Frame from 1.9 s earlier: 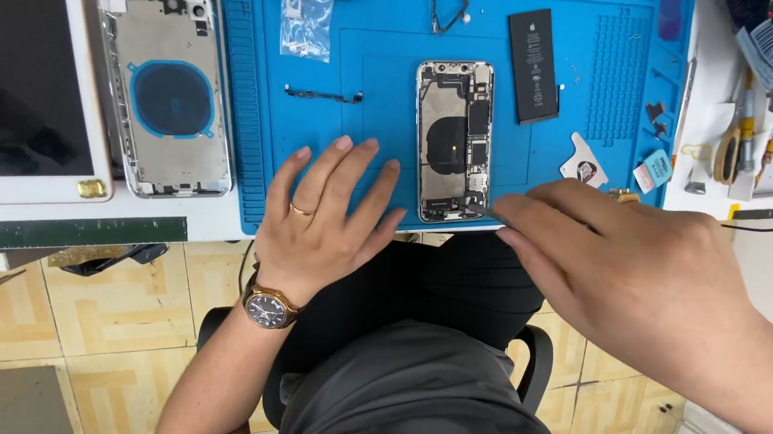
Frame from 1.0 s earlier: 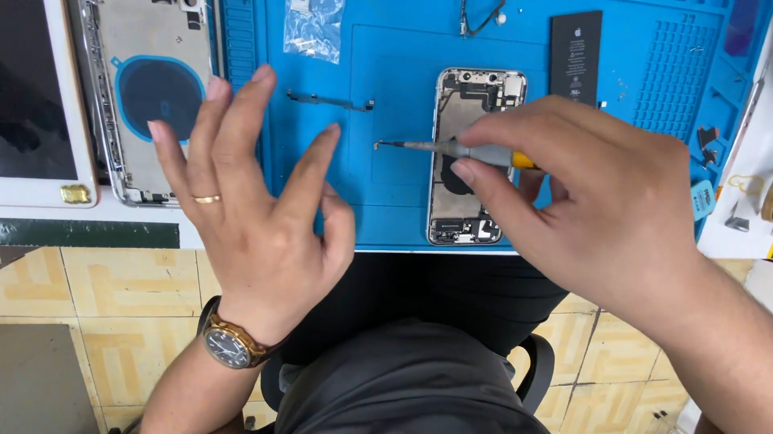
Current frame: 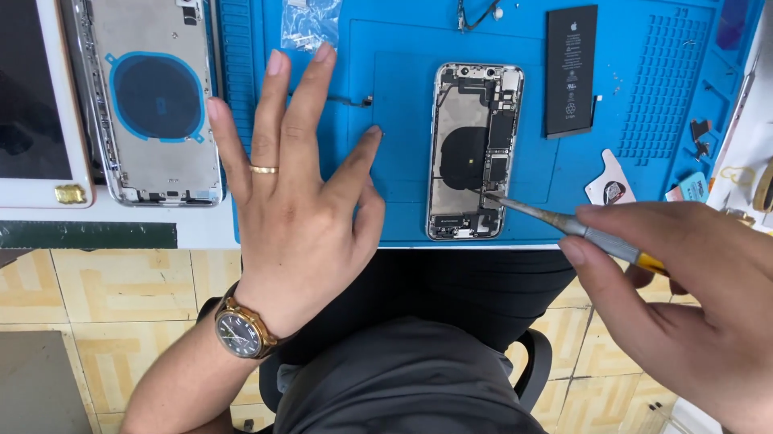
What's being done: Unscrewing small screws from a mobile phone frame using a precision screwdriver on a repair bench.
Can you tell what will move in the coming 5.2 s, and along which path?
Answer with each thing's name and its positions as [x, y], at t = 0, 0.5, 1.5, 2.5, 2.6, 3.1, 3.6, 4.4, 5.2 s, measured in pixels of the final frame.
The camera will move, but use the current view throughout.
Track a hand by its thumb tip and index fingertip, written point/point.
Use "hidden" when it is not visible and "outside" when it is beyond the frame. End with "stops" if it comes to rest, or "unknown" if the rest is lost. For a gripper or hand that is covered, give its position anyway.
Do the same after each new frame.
precision screwdriver with grey and yellow handle: [592, 235] [577, 266] [561, 267] [570, 263] [530, 256] [554, 257] [500, 157] [609, 265] [578, 274]
left hand: [355, 167]/[383, 142] [386, 126]/[377, 150] [459, 252]/[449, 210] [461, 255]/[438, 207] [460, 261]/[439, 209] [463, 275]/[423, 203] [438, 204]/[373, 125] [492, 274]/[471, 212] [477, 243]/[466, 213]
right hand: [570, 267]/[578, 214] [555, 290]/[572, 245] [550, 292]/[570, 263] [533, 310]/[485, 228] [516, 296]/[513, 224] [539, 282]/[543, 239] [484, 160]/[499, 138] [604, 265]/[621, 260] [564, 278]/[591, 276]

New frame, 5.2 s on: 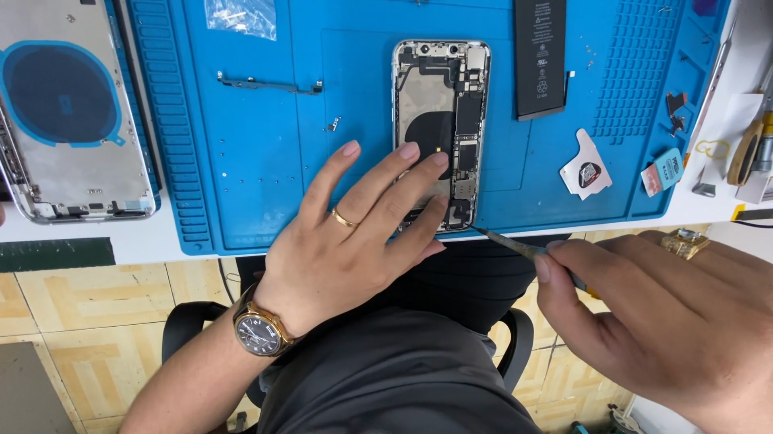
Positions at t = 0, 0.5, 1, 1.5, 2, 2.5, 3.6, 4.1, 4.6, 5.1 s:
precision screwdriver with grey and yellow handle: [558, 264] [554, 261] [562, 245] [550, 237] [553, 221] [556, 214] [571, 211] [475, 76] [502, 90] [567, 251]
left hand: [451, 236]/[437, 203] [448, 232]/[436, 203] [446, 230]/[438, 205] [447, 231]/[437, 204] [448, 234]/[441, 194] [442, 224]/[460, 183] [448, 231]/[434, 177] [294, 128]/[296, 17] [295, 123]/[310, 11] [465, 284]/[460, 185]
right hand: [544, 269]/[571, 266] [544, 282]/[570, 268] [552, 254]/[574, 240] [539, 247]/[564, 236] [542, 223]/[561, 215] [541, 223]/[565, 202] [568, 242]/[561, 197] [455, 76]/[469, 53] [479, 98]/[501, 79] [556, 261]/[579, 247]

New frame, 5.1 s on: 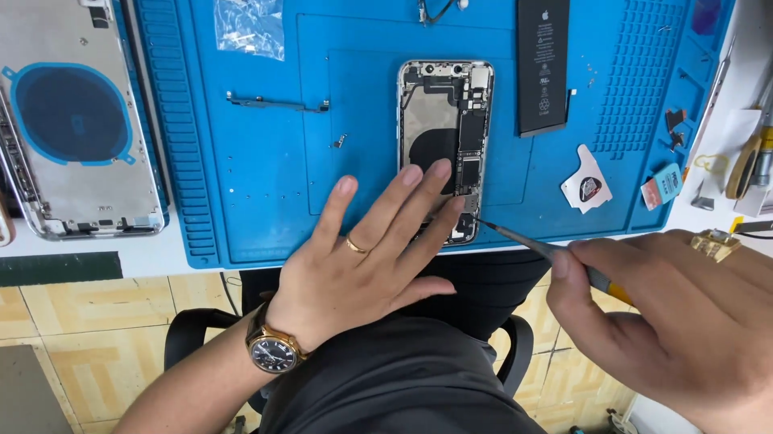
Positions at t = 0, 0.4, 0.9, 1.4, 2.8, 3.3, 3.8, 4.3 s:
precision screwdriver with grey and yellow handle: [570, 263] [564, 256] [556, 258] [573, 261] [641, 274] [650, 268] [494, 90] [478, 64]
left hand: [468, 293]/[464, 195] [467, 306]/[466, 197] [466, 300]/[465, 196] [466, 297]/[463, 198] [504, 199]/[473, 225] [455, 115]/[465, 10] outside/[293, 35] [327, 8]/outside
right hand: [560, 272]/[582, 258] [551, 252]/[569, 244] [536, 262]/[563, 252] [536, 300]/[494, 222] [617, 296]/[625, 254] [622, 285]/[631, 253] [470, 88]/[476, 73] [458, 49]/[464, 44]

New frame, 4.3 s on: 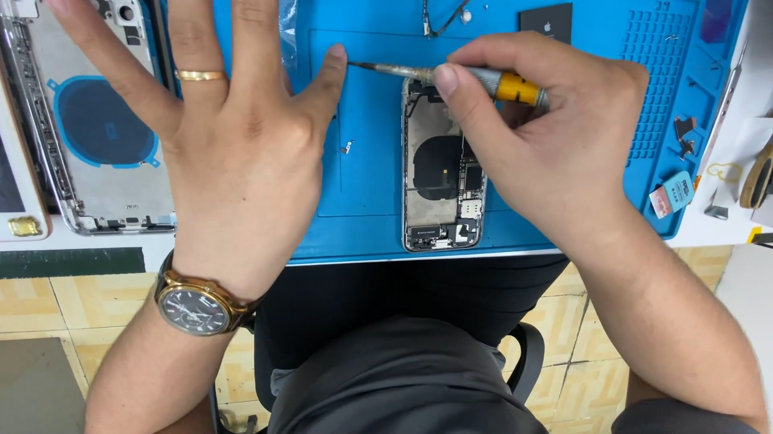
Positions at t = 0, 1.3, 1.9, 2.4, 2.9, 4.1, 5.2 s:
precision screwdriver with grey and yellow handle: [465, 80] [665, 224] [500, 216] [494, 187] [490, 217] outside hidden
left hand: [328, 28]/[337, 20] [462, 242]/[452, 209] [469, 234]/[463, 160] [468, 233]/[461, 157] [465, 232]/[455, 155] [476, 281]/[474, 249] [447, 305]/[449, 273]
right hand: [445, 66]/[452, 61] [668, 228]/[640, 202] [489, 205]/[482, 194] [476, 200]/[482, 183] [510, 209]/[478, 196] outside [757, 143]/[766, 152]

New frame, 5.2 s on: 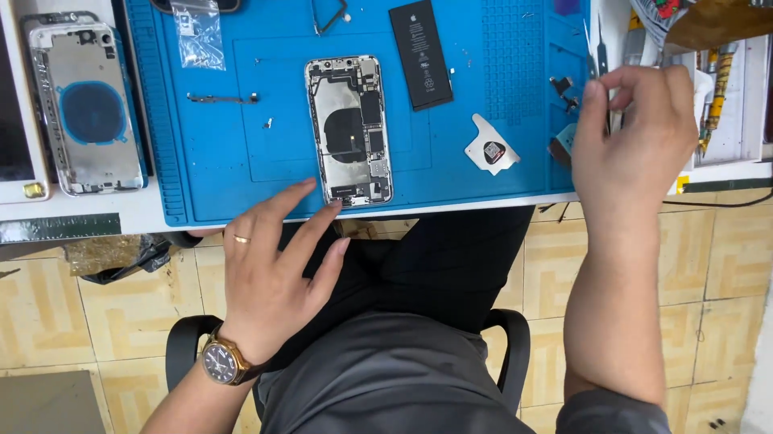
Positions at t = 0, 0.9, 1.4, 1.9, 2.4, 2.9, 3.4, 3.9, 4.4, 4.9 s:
metal tweezers: [600, 66] [442, 163] [441, 154] [446, 152] [445, 152] [443, 151] [440, 152] [426, 166] [423, 185] [418, 187]
left hand: [344, 238]/[337, 205] [361, 185]/[356, 136] [375, 186]/[368, 155] [381, 195]/[376, 159] [379, 192]/[375, 156] [377, 190]/[375, 156] [372, 204]/[368, 175] [371, 211]/[357, 186] [373, 207]/[358, 177] [372, 198]/[352, 172]
right hand: [601, 83]/[605, 87] [456, 170]/[442, 179] [448, 168]/[449, 154] [450, 168]/[451, 158] [450, 168]/[452, 156] [448, 166]/[451, 154] [444, 178]/[444, 165] [433, 200]/[428, 179] [435, 214]/[434, 191] [428, 205]/[430, 194]

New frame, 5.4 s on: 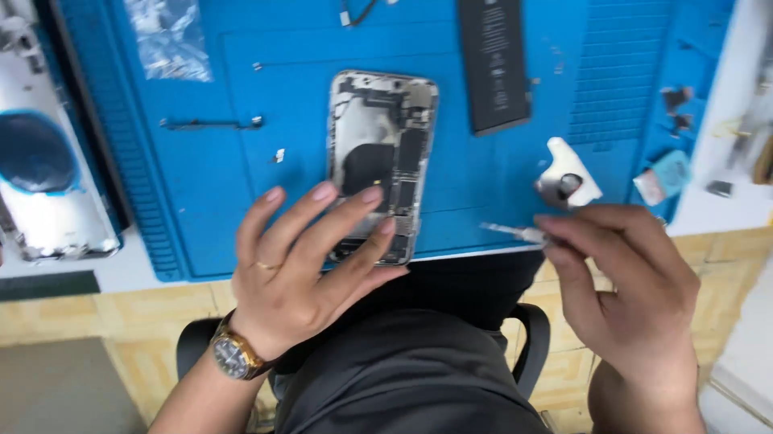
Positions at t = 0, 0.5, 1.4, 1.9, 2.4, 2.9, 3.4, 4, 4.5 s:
opened phone frame with circuit board: [379, 166] [385, 173] [375, 168] [375, 167] [365, 170] [357, 170] [371, 163] [375, 157] [382, 152]
metal tweezers: [537, 236] [766, 133] [680, 124] stops
silver SIM card tray: hidden hidden hidden [427, 221] [429, 170] [289, 67] stops
left hand: [414, 263]/[393, 228] [422, 265]/[406, 234] [403, 266]/[381, 227] [399, 267]/[378, 226] [389, 269]/[369, 246] [376, 261]/[359, 258] [398, 271]/[364, 223] [401, 263]/[377, 208] [411, 254]/[381, 204]
right hand: [554, 239]/[547, 222] [748, 137]/[766, 138] [409, 231]/[413, 224] [423, 229]/[425, 220] [425, 181]/[428, 169] [299, 96]/[264, 64] [420, 221]/[405, 220] [421, 214]/[414, 216] [434, 206]/[420, 202]

